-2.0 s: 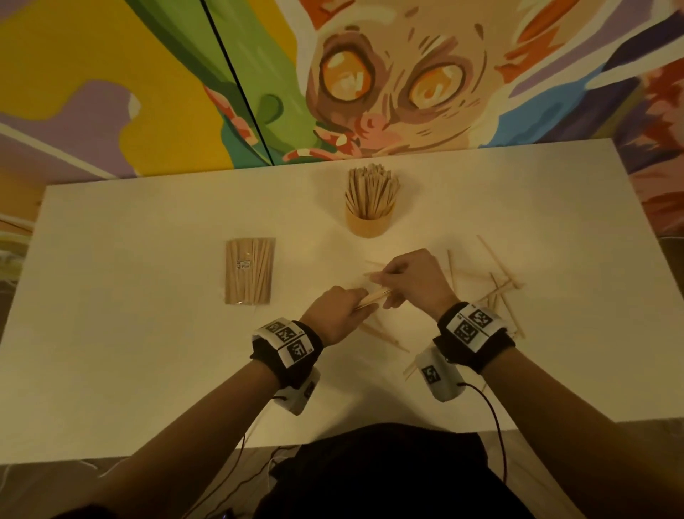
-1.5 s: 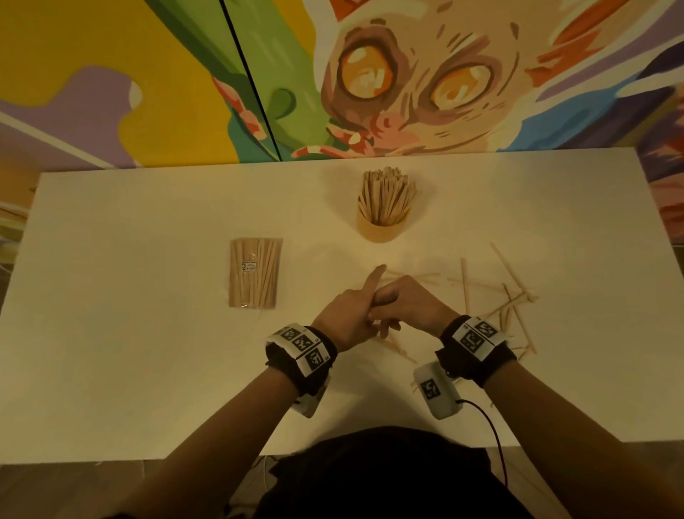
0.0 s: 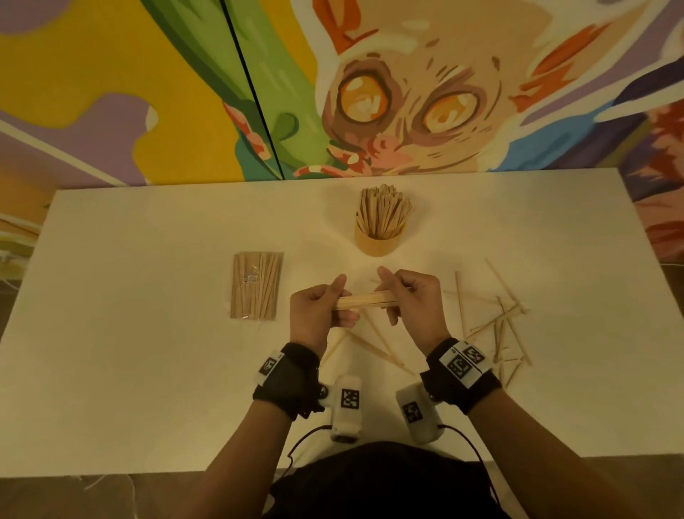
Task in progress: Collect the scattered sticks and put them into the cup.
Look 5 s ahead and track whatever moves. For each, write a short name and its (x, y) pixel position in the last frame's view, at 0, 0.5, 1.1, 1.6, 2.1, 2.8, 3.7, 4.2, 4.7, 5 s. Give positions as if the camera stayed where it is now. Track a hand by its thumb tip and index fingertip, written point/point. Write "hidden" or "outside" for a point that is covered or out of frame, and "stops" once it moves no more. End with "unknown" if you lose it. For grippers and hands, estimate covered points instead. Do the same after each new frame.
bunch of wooden sticks: (364, 301) (381, 262) (385, 203) (389, 203) hidden hidden hidden hidden hidden hidden
left hand: (343, 278)/(351, 295) (352, 242)/(359, 259) (341, 284)/(344, 283) (328, 342)/(325, 330) (351, 346)/(352, 339) (429, 375)/(428, 364) (416, 347)/(415, 348) (440, 343)/(433, 340) (472, 307)/(465, 308) (473, 308)/(469, 305)
right hand: (383, 269)/(382, 295) (393, 242)/(395, 262) (385, 207)/(392, 206) (389, 212)/(394, 185) (395, 356)/(394, 356) (533, 408)/(526, 416) (557, 388)/(563, 399) (507, 283)/(505, 277) (550, 306)/(552, 310) (561, 410)/(570, 423)

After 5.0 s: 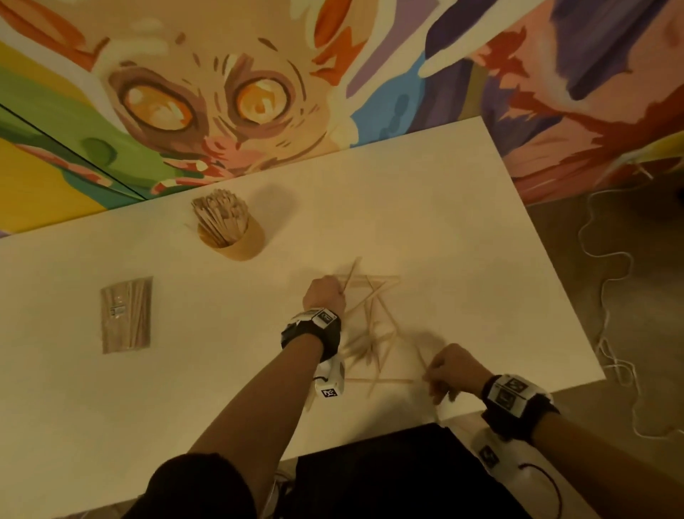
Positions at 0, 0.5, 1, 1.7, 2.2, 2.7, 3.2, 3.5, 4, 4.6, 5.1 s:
bunch of wooden sticks: (363, 342) (363, 342) (358, 356) (347, 365) (347, 365) (347, 365) (352, 363) (348, 343) (339, 345) (320, 344) (298, 352)
left hand: (340, 294)/(340, 291) (303, 343)/(303, 348) (347, 372)/(333, 349) (345, 284)/(349, 278) (327, 334)/(326, 326) (316, 416)/(313, 401) (342, 359)/(306, 330) (361, 349)/(328, 325) (330, 364)/(326, 348) (306, 378)/(315, 362) (289, 358)/(298, 350)
right hand: (427, 378)/(433, 389) (409, 370)/(409, 378) (375, 367)/(373, 366) (396, 327)/(391, 333) (380, 339)/(377, 337) (370, 283)/(368, 275) (389, 353)/(383, 354) (379, 373)/(364, 360) (409, 362)/(398, 364) (408, 361)/(399, 366) (403, 350)/(393, 354)

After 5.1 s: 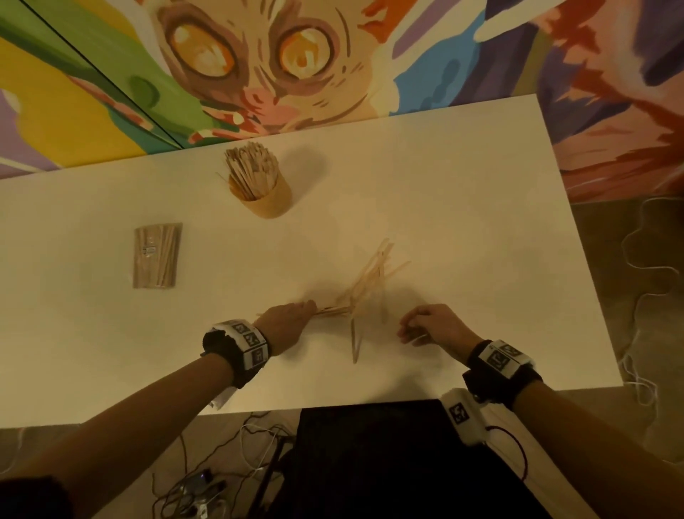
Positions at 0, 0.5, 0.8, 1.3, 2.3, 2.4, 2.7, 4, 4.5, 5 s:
bunch of wooden sticks: (310, 312) (288, 309) (277, 324) (245, 315) (261, 307) (269, 308) (284, 319) (252, 328) (249, 268) (255, 195)
single wooden stick: hidden hidden hidden hidden (187, 314) (187, 314) (205, 311) hidden hidden hidden
left hand: (301, 316)/(310, 310) (287, 314)/(285, 328) (269, 337)/(274, 338) (237, 330)/(243, 325) (159, 289)/(165, 284) (163, 306)/(168, 301) (196, 322)/(199, 317) (214, 327)/(224, 327) (222, 245)/(218, 267) (214, 197)/(228, 207)
right hand: (414, 324)/(403, 327) (357, 292)/(353, 300) (293, 272)/(291, 302) (227, 299)/(227, 310) (257, 303)/(259, 303) (266, 304)/(269, 304) (282, 314)/(283, 315) (260, 320)/(260, 321) (241, 246)/(247, 261) (236, 152)/(245, 167)

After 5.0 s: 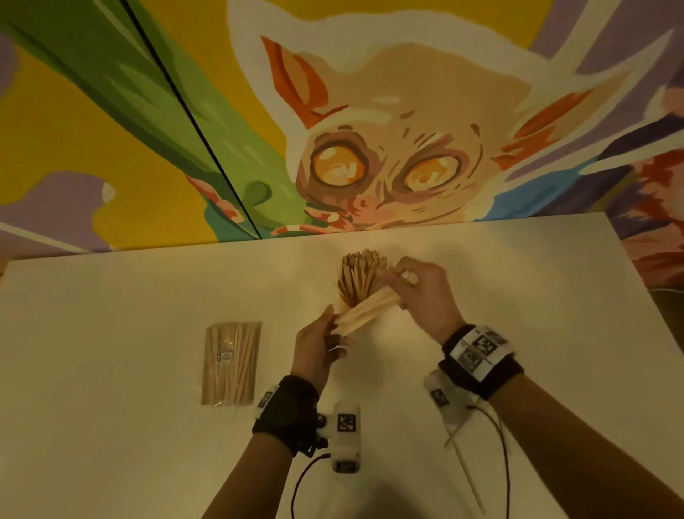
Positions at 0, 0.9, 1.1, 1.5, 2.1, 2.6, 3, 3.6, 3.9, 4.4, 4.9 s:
bunch of wooden sticks: (371, 306) (354, 281) hidden hidden hidden hidden hidden hidden hidden hidden hidden
bunch of wooden sticks: (484, 398) (484, 398) (484, 398) (484, 398) (484, 398) (484, 398) (484, 398) (503, 415) (474, 429) (513, 446) (464, 461)
left hand: (333, 311)/(347, 321) (355, 305)/(361, 308) (341, 315)/(350, 319) (426, 447)/(417, 466) (445, 440)/(428, 447) (410, 494)/(415, 492) (461, 405)/(462, 403) (491, 424)/(488, 415) (451, 468)/(466, 451) (499, 470)/(496, 469) (475, 475)/(449, 437)
right hand: (383, 272)/(389, 288) (344, 290)/(353, 289) (380, 260)/(376, 247) (539, 432)/(544, 449) (543, 452)/(549, 468) (536, 436)/(536, 447) (528, 438)/(530, 450) (539, 431)/(540, 444) (552, 436)/(549, 448) (531, 408)/(513, 426) (463, 463)/(466, 465)

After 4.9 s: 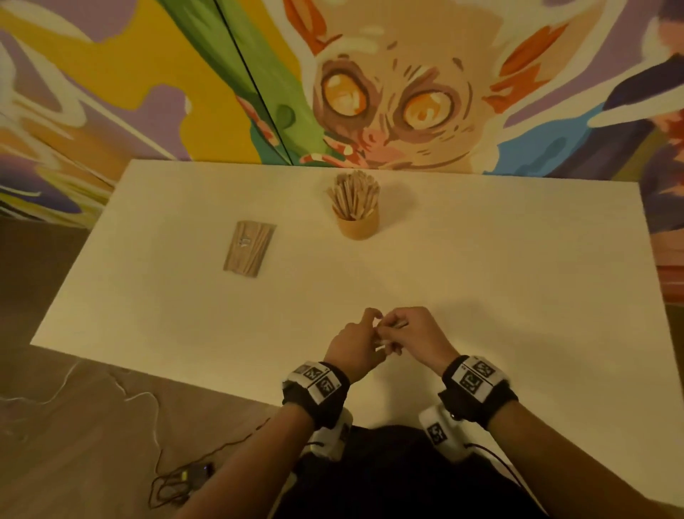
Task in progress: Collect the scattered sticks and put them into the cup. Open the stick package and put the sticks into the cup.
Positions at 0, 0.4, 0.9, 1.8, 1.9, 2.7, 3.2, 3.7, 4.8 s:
bunch of wooden sticks: (379, 329) (340, 331) (285, 307) (284, 298) (284, 304) (287, 292) (297, 283) (302, 289) (344, 192)
left hand: (390, 348)/(380, 319) (343, 336)/(339, 298) (265, 308)/(272, 312) (240, 288)/(255, 288) (244, 284)/(256, 278) (267, 271)/(277, 294) (291, 278)/(293, 277) (289, 288)/(292, 286) (249, 254)/(225, 243)
right hand: (378, 330)/(381, 333) (336, 326)/(336, 326) (295, 296)/(294, 296) (301, 288)/(299, 286) (301, 293)/(299, 291) (301, 282)/(302, 281) (309, 261)/(317, 283) (304, 280)/(302, 291) (330, 196)/(344, 199)

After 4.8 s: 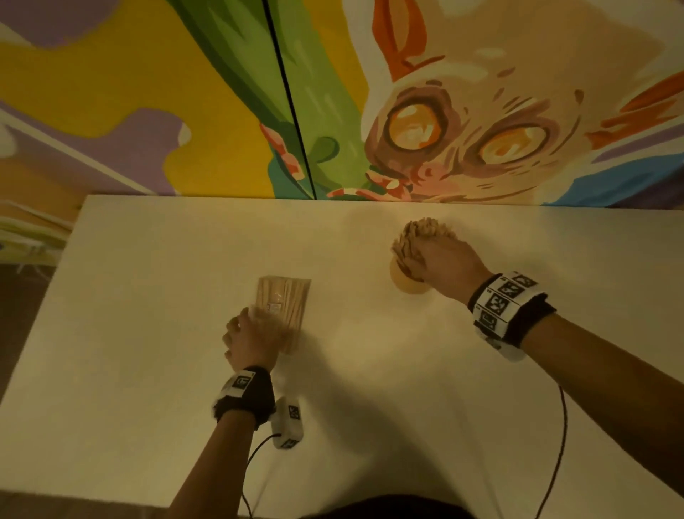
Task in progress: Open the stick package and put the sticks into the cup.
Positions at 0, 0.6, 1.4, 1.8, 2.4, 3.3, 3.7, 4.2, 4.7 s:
clear plastic package of wooden sticks: (279, 311) (341, 359) (394, 399) (379, 393) (337, 391) (357, 401) (351, 397) (377, 404) (371, 396)
left hand: (286, 326)/(248, 312) (335, 371)/(326, 363) (364, 365)/(363, 364) (346, 364)/(350, 362) (305, 368)/(307, 374) (314, 373)/(326, 378) (317, 381)/(314, 380) (349, 387)/(352, 403) (332, 375)/(340, 388)
right hand: (405, 257)/(416, 257) (411, 353)/(413, 360) (399, 376)/(371, 374) (422, 368)/(408, 360) (479, 360)/(474, 375) (426, 376)/(411, 388) (433, 391)/(419, 356) (435, 390)/(418, 383) (434, 379)/(426, 376)

